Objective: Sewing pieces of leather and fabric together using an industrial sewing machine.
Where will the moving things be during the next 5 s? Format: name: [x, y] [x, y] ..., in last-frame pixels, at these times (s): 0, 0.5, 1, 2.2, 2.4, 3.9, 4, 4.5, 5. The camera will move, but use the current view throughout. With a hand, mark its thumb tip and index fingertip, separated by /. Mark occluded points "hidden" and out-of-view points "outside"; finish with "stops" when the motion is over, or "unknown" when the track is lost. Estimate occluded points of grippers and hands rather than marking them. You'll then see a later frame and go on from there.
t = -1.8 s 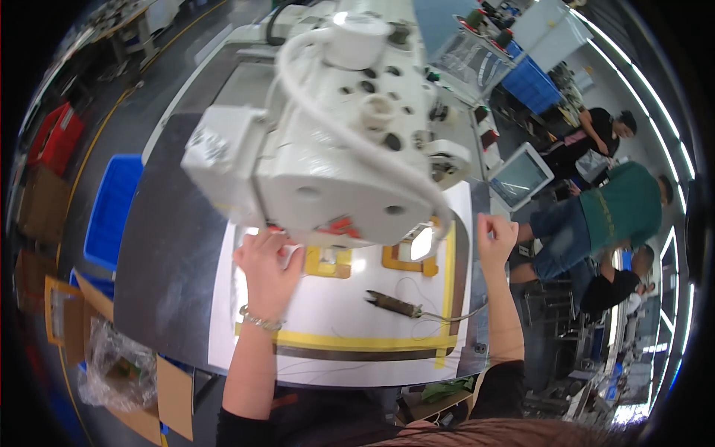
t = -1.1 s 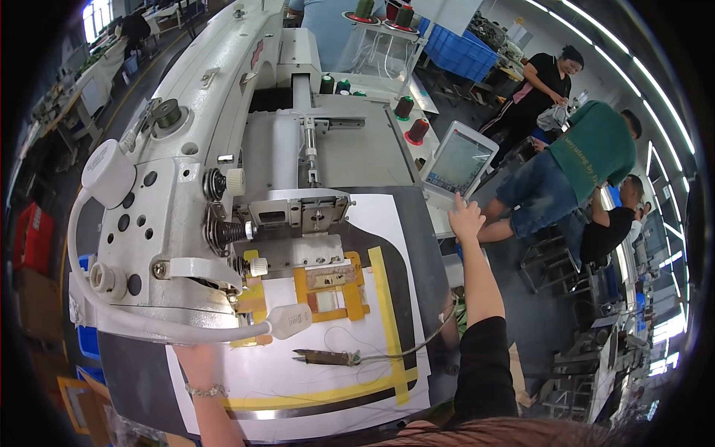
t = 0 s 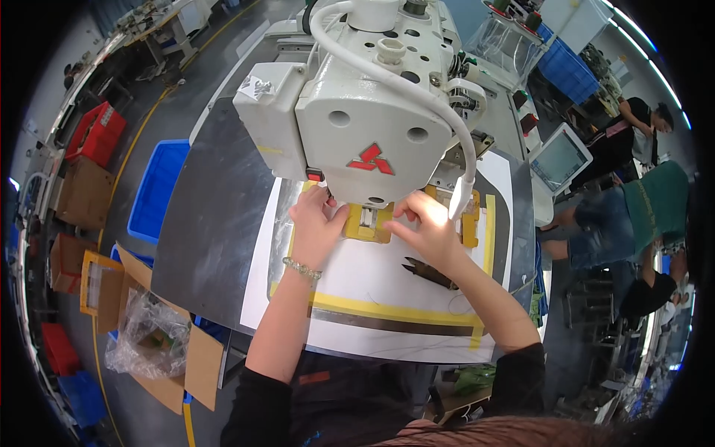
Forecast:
left hand: [346, 208]/[336, 205] [347, 208]/[335, 209] [350, 211]/[341, 203] [367, 205]/[364, 203] [366, 204]/[365, 202] [362, 207]/[360, 206] [364, 207]/[362, 206] [361, 208]/[361, 208] [364, 205]/[356, 207]
right hand: [391, 226]/[401, 216] [377, 207]/[379, 189] [377, 207]/[380, 187] [382, 207]/[387, 192] [381, 205]/[387, 189] [384, 206]/[389, 183] [385, 206]/[390, 182] [390, 206]/[393, 184] [379, 201]/[383, 182]

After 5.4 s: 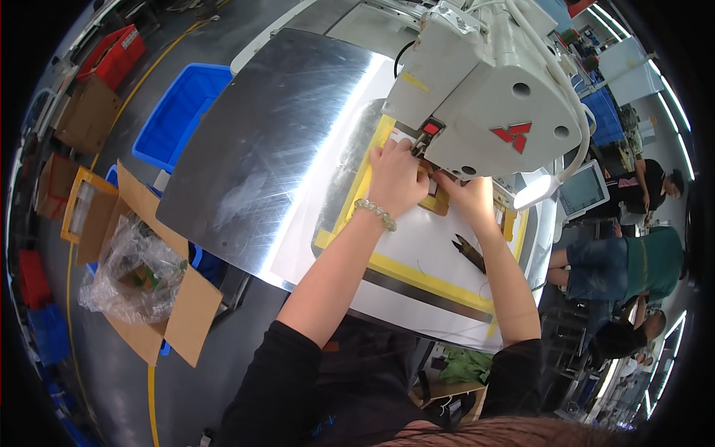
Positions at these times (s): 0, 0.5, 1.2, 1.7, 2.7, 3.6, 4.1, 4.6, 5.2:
left hand: [421, 175]/[415, 173] [423, 173]/[417, 173] [418, 174]/[419, 174] [429, 178]/[425, 179] [427, 184]/[424, 185] [408, 183]/[404, 180] [393, 181]/[397, 181] [395, 187]/[396, 188] [397, 185]/[393, 183]
right hand: [438, 176]/[446, 160] [443, 174]/[451, 158] [448, 184]/[453, 183] [443, 192]/[445, 187] [439, 185]/[436, 175] [553, 242]/[554, 236] [541, 223]/[561, 213] [544, 221]/[564, 211] [553, 248]/[555, 240]

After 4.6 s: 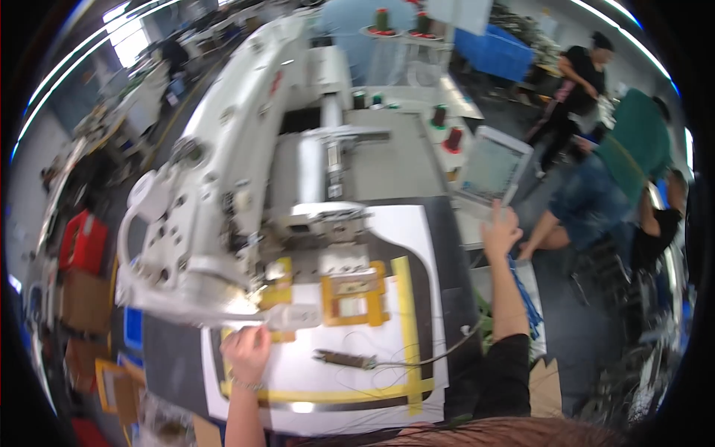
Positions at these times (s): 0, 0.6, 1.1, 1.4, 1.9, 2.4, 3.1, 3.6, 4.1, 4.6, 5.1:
left hand: [261, 328]/[260, 330] [265, 324]/[261, 324] [279, 325]/[277, 325] [278, 323]/[275, 318] [281, 318]/[282, 320] [282, 318]/[280, 318] [277, 321]/[278, 315] [286, 324]/[287, 318] [291, 324]/[290, 324] [286, 322]/[282, 321] [285, 322]/[284, 322]
right hand: [485, 225]/[498, 200] [467, 281]/[458, 278] [307, 332]/[289, 328] [292, 317]/[279, 312] [299, 311]/[295, 302] [293, 314]/[288, 300] [301, 308]/[297, 297] [300, 315]/[297, 299] [310, 306]/[306, 292] [311, 311]/[307, 297] [303, 317]/[295, 304]

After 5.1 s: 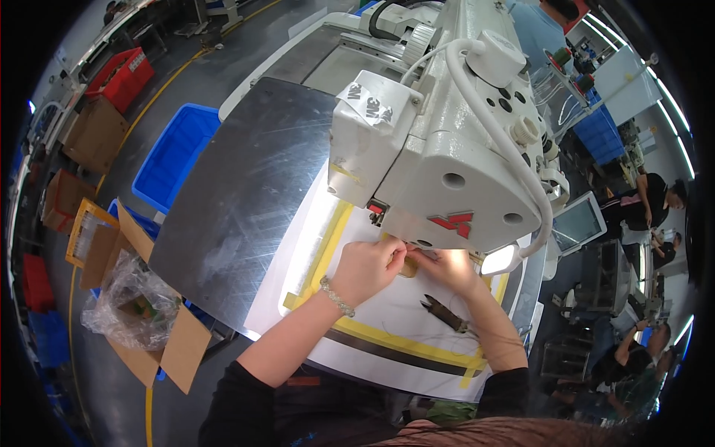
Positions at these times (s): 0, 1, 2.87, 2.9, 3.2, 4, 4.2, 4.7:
left hand: [403, 252]/[400, 252] [382, 240]/[377, 241] [382, 240]/[381, 238] [382, 240]/[381, 238] [382, 239]/[381, 237] [382, 239]/[380, 237] [383, 242]/[380, 238] [361, 234]/[355, 226]
right hand: [409, 254]/[410, 237] [418, 242]/[420, 227] [414, 240]/[415, 226] [414, 240]/[414, 226] [413, 240]/[413, 225] [412, 241]/[413, 225] [423, 266]/[432, 236] [562, 269]/[564, 265]

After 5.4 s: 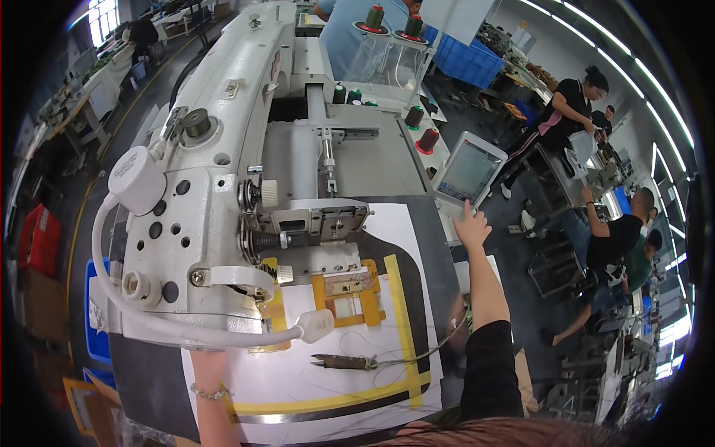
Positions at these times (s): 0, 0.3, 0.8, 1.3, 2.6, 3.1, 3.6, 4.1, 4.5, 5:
left hand: [225, 337]/[221, 329] [250, 319]/[247, 320] [266, 317]/[258, 303] [267, 308]/[263, 303] [270, 306]/[269, 299] [247, 322]/[245, 323] [243, 325]/[240, 325] [250, 348]/[238, 344] [260, 401]/[254, 378] [248, 412]/[241, 397]
right hand: [455, 222]/[469, 201] [469, 219]/[482, 201] [450, 269]/[448, 257] [309, 345]/[307, 337] [274, 310]/[269, 290] [341, 342]/[336, 322] [375, 325]/[375, 309] [411, 313]/[412, 301] [371, 378]/[375, 361] [379, 396]/[382, 393]

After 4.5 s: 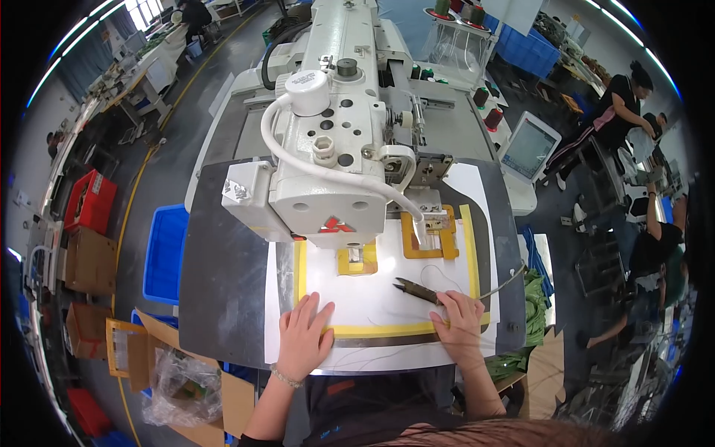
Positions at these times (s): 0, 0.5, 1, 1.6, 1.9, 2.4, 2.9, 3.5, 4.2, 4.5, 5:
small dark round bobbin: [513, 330] [513, 330] [510, 330] [516, 440] outside hidden hidden hidden hidden hidden hidden
left hand: [329, 332]/[329, 307] [314, 344]/[312, 327] [304, 346]/[302, 327] [306, 326]/[304, 310] [323, 317]/[321, 295] [363, 317]/[372, 302] [386, 306]/[397, 304] [438, 318]/[455, 309] [462, 319]/[477, 316] [419, 299]/[432, 297] [333, 302]/[340, 300]
right hand: [435, 315]/[442, 296] [440, 334]/[445, 328] [506, 335]/[511, 320] [517, 436]/[520, 438] outside outside outside outside outside outside outside

